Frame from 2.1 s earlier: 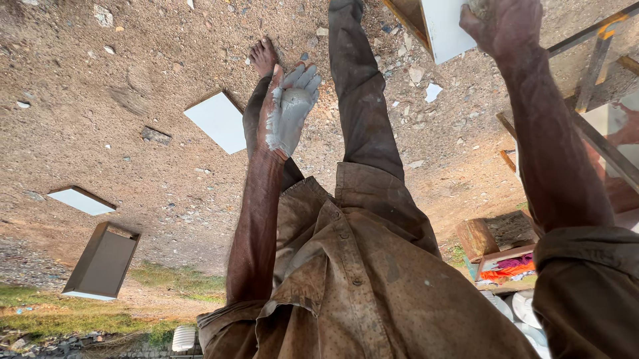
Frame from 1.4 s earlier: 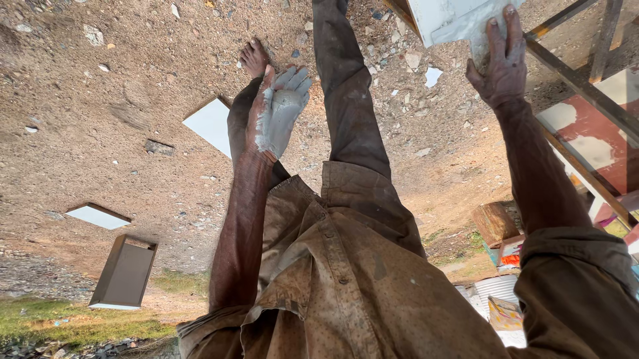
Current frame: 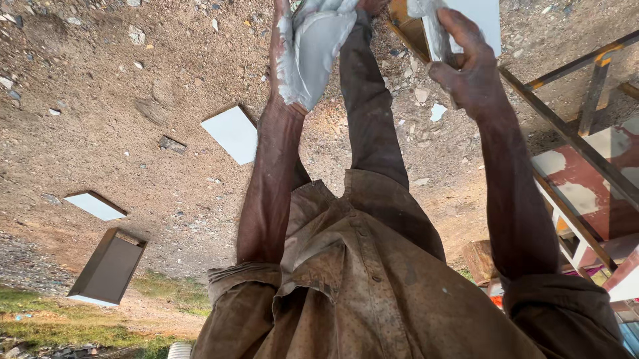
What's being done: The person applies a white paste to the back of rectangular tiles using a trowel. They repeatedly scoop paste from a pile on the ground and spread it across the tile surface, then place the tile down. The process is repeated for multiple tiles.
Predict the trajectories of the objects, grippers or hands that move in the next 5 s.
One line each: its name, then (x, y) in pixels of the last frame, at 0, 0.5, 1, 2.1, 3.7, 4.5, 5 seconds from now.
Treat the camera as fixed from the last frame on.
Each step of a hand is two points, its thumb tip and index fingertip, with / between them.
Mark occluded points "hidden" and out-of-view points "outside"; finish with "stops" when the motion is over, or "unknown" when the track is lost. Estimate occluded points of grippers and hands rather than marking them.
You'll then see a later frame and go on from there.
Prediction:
wide putty scraper: (431, 22) (440, 31) (446, 38) (384, 113) (462, 23) (501, 91) (399, 103)
left hand: (280, 9)/outside (282, 94)/(312, 87) (287, 84)/(314, 72) (330, 50)/(373, 27) (287, 75)/(315, 68) (331, 67)/(353, 67) (327, 49)/(383, 27)

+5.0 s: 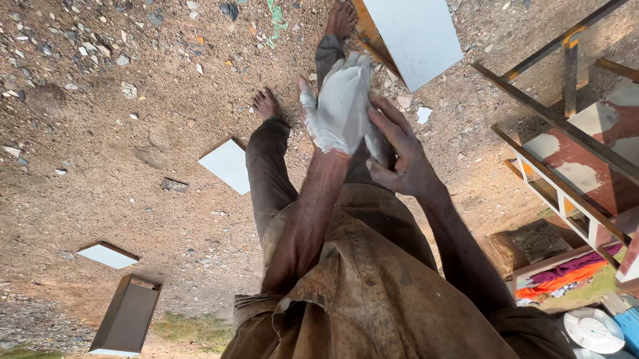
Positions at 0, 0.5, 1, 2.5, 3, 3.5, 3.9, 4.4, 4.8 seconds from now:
wide putty scraper: (367, 120) (398, 7) (411, 9) hidden hidden (408, 19) (429, 66) (460, 111) (350, 140)
left hand: (294, 81)/(343, 53) (222, 65)/(268, 30) (237, 99)/(276, 76) (246, 134)/(281, 108) (246, 130)/(281, 104) (246, 122)/(281, 96) (254, 108)/(292, 86) (297, 99)/(339, 86) (285, 99)/(324, 64)
right hand: (369, 169)/(371, 118) (386, 23)/outside (396, 18)/outside unknown

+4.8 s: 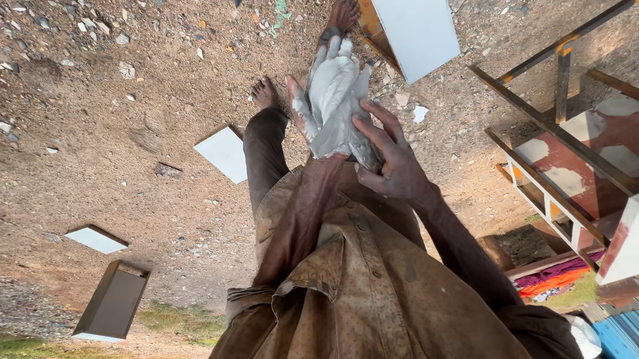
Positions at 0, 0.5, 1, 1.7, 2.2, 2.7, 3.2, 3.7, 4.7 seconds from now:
wide putty scraper: (349, 128) (419, 44) (322, 91) (182, 92) outside outside outside hidden hidden
left hand: (287, 82)/(327, 51) (229, 78)/(278, 43) (122, 104)/(191, 47) outside unknown
right hand: (366, 166)/(362, 121) (419, 88)/(424, 41) (339, 121)/(322, 86) (232, 140)/(182, 64) outside outside outside unknown

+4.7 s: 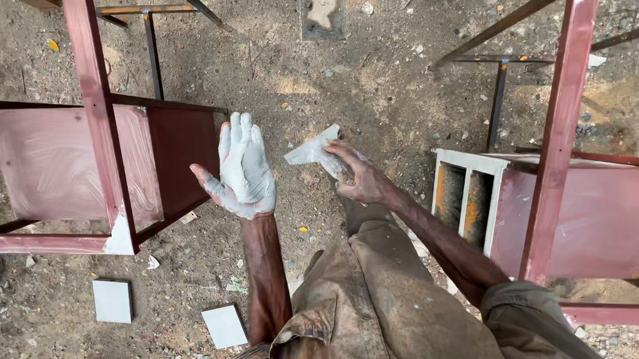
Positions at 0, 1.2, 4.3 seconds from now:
wide putty scraper: (323, 153) outside outside
left hand: (194, 170)/(230, 124) outside outside
right hand: (339, 190)/(328, 145) outside outside

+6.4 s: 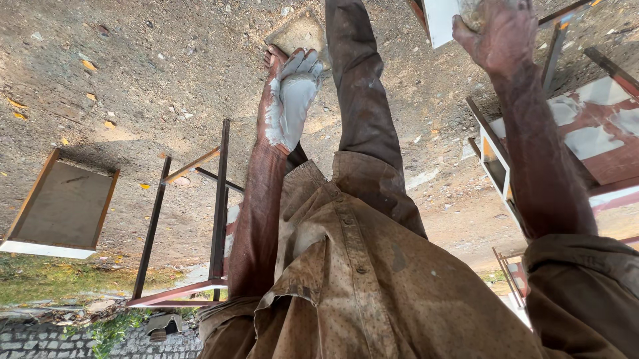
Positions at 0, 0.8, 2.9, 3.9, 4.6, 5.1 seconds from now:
wide putty scraper: (471, 12) (500, 37) (444, 4) (368, 91) outside outside
left hand: (273, 62)/(302, 52) (320, 52)/(346, 47) (265, 59)/(298, 48) (313, 15)/outside outside (255, 52)/(290, 39)
right hand: (453, 18)/outside (479, 65)/(515, 10) (429, 27)/outside (367, 136)/(380, 82) (444, 14)/outside unknown

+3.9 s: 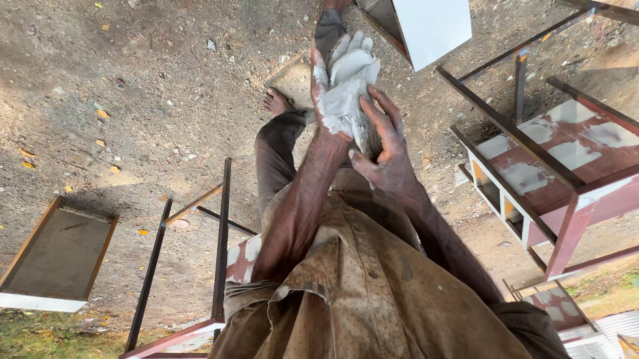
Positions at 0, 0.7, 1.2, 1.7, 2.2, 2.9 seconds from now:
wide putty scraper: (357, 112) (422, 17) (423, 25) (424, 31) (440, 67) (413, 86)
left hand: (307, 55)/(345, 35) (245, 19)/(296, 1) (258, 88)/(288, 78) (263, 78)/(291, 71) (279, 87)/(303, 82) (303, 65)/(347, 41)
right hand: (360, 152)/(367, 103) (414, 48)/outside unknown

